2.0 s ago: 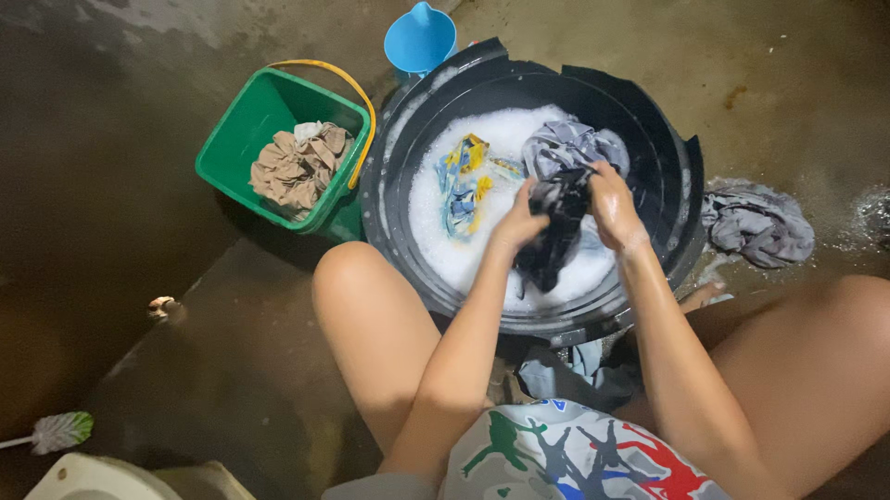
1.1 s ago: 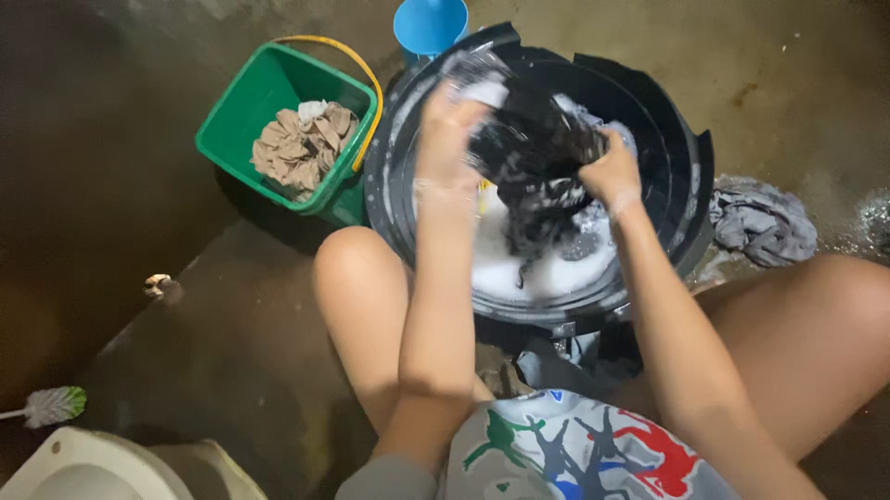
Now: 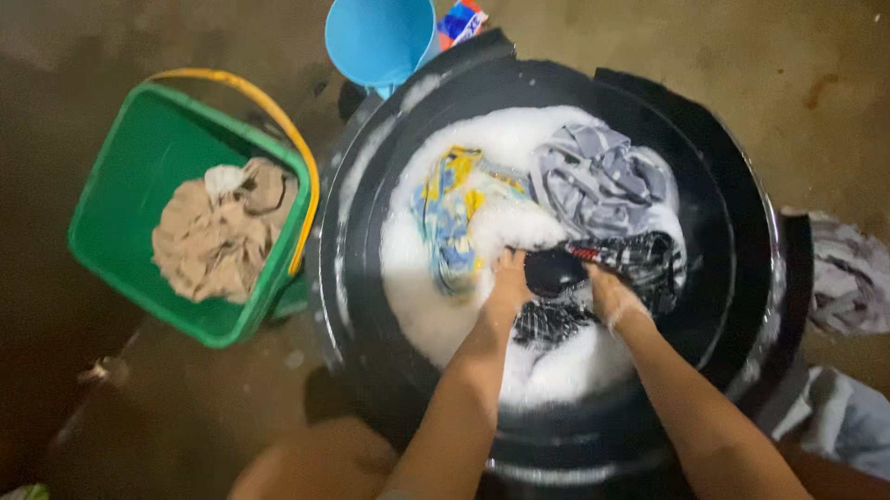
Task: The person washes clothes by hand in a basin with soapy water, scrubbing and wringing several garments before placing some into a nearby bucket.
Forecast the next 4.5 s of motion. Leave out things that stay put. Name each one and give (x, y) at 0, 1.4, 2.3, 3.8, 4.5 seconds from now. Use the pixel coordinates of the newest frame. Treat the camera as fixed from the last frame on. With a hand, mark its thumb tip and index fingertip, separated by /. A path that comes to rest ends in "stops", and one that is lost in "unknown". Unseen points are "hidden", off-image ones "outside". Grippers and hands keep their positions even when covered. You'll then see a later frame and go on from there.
black and grey patterned garment: (584, 281) (647, 290) (638, 311) (601, 313) (586, 352)
left hand: (544, 296)/(521, 243) (661, 251)/(643, 216) (598, 289)/(581, 244) (572, 298)/(536, 244) (567, 243)/(577, 265)
right hand: (591, 299)/(586, 259) (745, 244)/(685, 243) (728, 356)/(704, 309) (696, 360)/(633, 304) (664, 288)/(616, 281)

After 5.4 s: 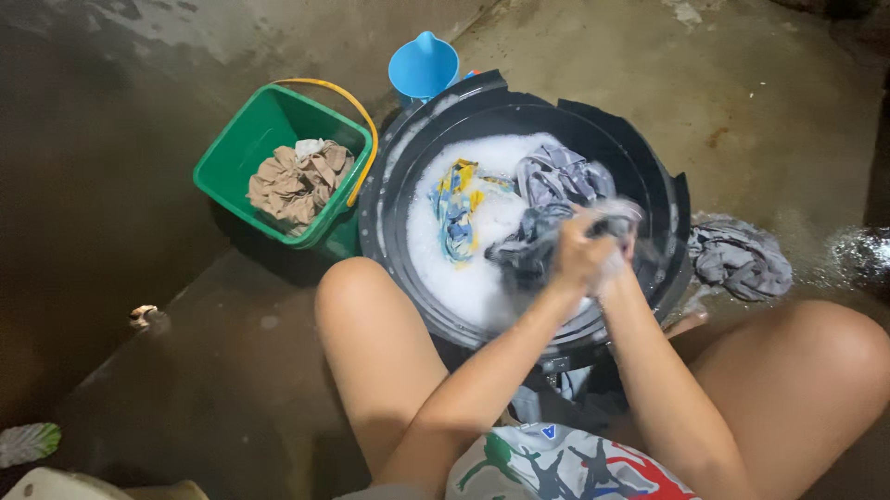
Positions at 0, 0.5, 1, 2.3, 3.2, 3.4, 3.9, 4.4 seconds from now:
black and grey patterned garment: (556, 243) (547, 244) (575, 215) (549, 237) (551, 256) (552, 241) (575, 254) (533, 222)
left hand: (610, 241)/(612, 221) (523, 219)/(523, 221) (538, 238)/(535, 209) (494, 236)/(509, 236) (560, 227)/(552, 218) (549, 219)/(543, 200) (635, 267)/(633, 238) (493, 212)/(475, 203)
right hand: (584, 211)/(575, 208) (555, 239)/(566, 214) (622, 163)/(607, 164) (629, 182)/(596, 181) (525, 262)/(535, 242) (556, 211)/(564, 193) (641, 235)/(633, 221) (603, 172)/(565, 175)

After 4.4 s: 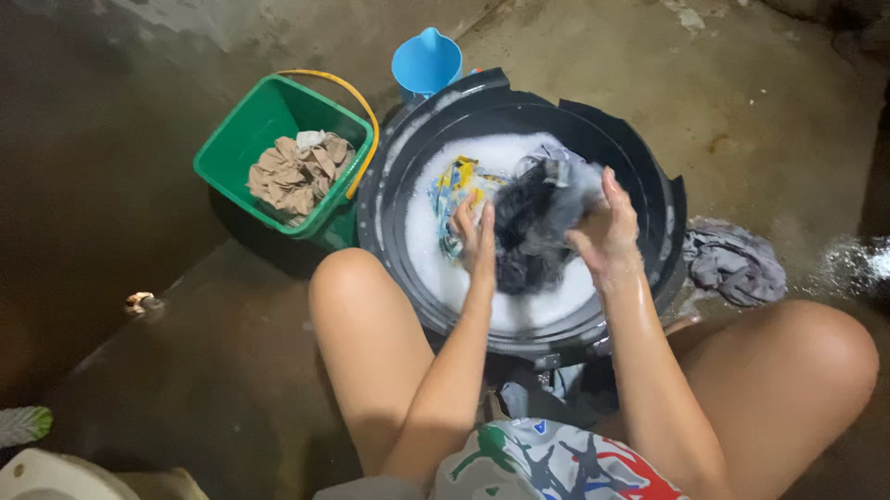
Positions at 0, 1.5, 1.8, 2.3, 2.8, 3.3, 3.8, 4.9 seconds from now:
black and grey patterned garment: (540, 222) (560, 222) (567, 243) (533, 260) (563, 224) (552, 257) (574, 213) (551, 247)
left hand: (500, 211)/(482, 202) (509, 240)/(509, 234) (616, 229)/(603, 214) (509, 222)/(517, 231) (530, 238)/(520, 206) (610, 232)/(605, 222) (569, 223)/(557, 182) (503, 235)/(508, 215)
right hand: (611, 173)/(572, 175) (674, 167)/(637, 157) (588, 213)/(577, 206) (544, 245)/(538, 245) (616, 182)/(606, 179) (586, 228)/(573, 225) (640, 181)/(603, 169) (603, 204)/(601, 199)

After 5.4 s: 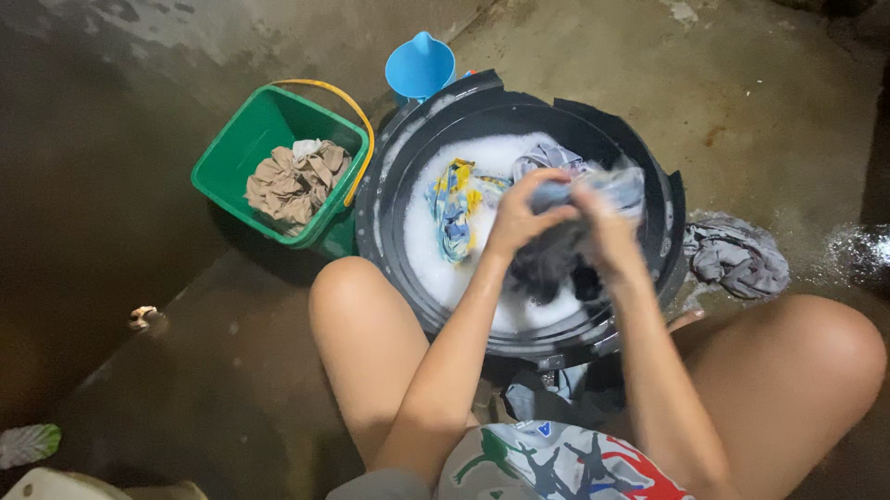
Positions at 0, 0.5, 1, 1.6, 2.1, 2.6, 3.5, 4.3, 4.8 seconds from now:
black and grey patterned garment: (570, 233) (557, 235) (555, 241) (553, 202) (565, 244) (549, 241) (559, 223) (547, 242) (555, 220)
left hand: (571, 212)/(560, 174) (549, 208)/(545, 180) (616, 222)/(600, 206) (541, 226)/(515, 206) (616, 224)/(604, 210) (512, 212)/(506, 221) (519, 205)/(535, 189) (571, 219)/(572, 199) (521, 218)/(518, 203)
right hand: (586, 198)/(574, 197) (579, 193)/(569, 189) (582, 203)/(558, 203) (560, 188)/(570, 168) (582, 211)/(576, 212) (577, 201)/(570, 207) (595, 189)/(575, 195) (540, 226)/(544, 221) (632, 178)/(608, 177)

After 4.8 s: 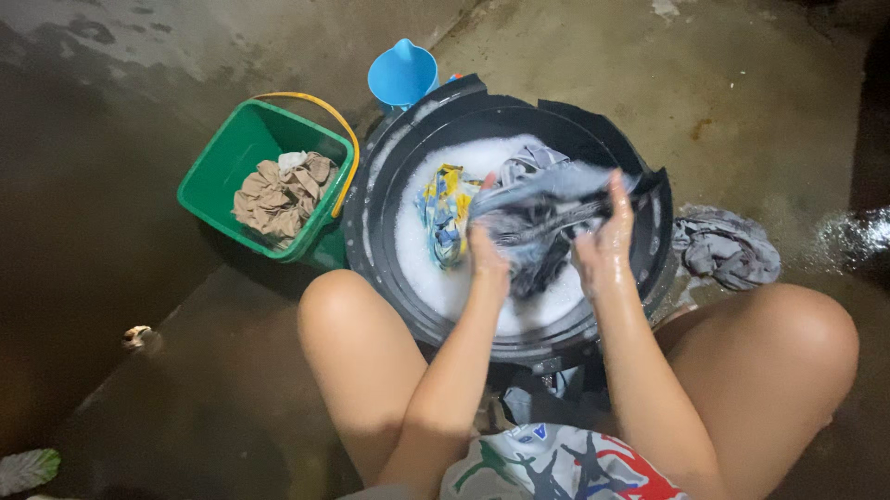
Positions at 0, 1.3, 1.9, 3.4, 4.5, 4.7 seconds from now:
black and grey patterned garment: (545, 222) (547, 216) (531, 238) (533, 244) (537, 232) (547, 212)
left hand: (512, 221)/(508, 206) (508, 220)/(502, 204) (516, 184)/(513, 165) (528, 188)/(540, 176) (523, 176)/(521, 175) (528, 202)/(501, 177)
right hand: (618, 176)/(595, 177) (622, 163)/(598, 166) (573, 165)/(547, 162) (526, 269)/(546, 240) (578, 182)/(560, 187) (635, 150)/(557, 150)

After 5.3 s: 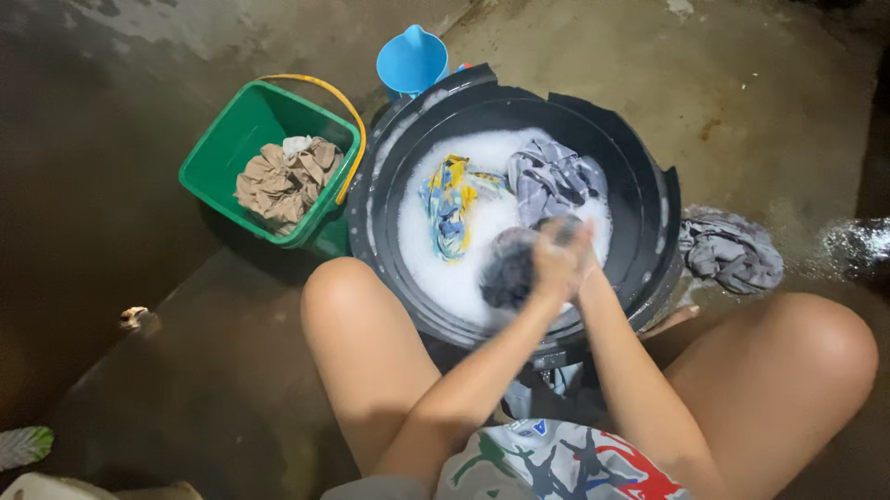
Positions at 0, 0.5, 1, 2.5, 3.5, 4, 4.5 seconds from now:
black and grey patterned garment: (528, 261) (555, 214) (545, 247) (548, 247) (563, 257) (568, 239) (549, 242)
left hand: (584, 229)/(567, 224) (485, 225)/(489, 222) (586, 219)/(564, 198) (551, 207)/(561, 202) (527, 207)/(504, 160) (528, 239)/(522, 212) (567, 205)/(556, 196)
right hand: (568, 217)/(554, 219) (537, 213)/(535, 181) (565, 215)/(554, 217) (550, 235)/(566, 223) (629, 213)/(609, 217) (640, 188)/(630, 189) (568, 196)/(563, 198)

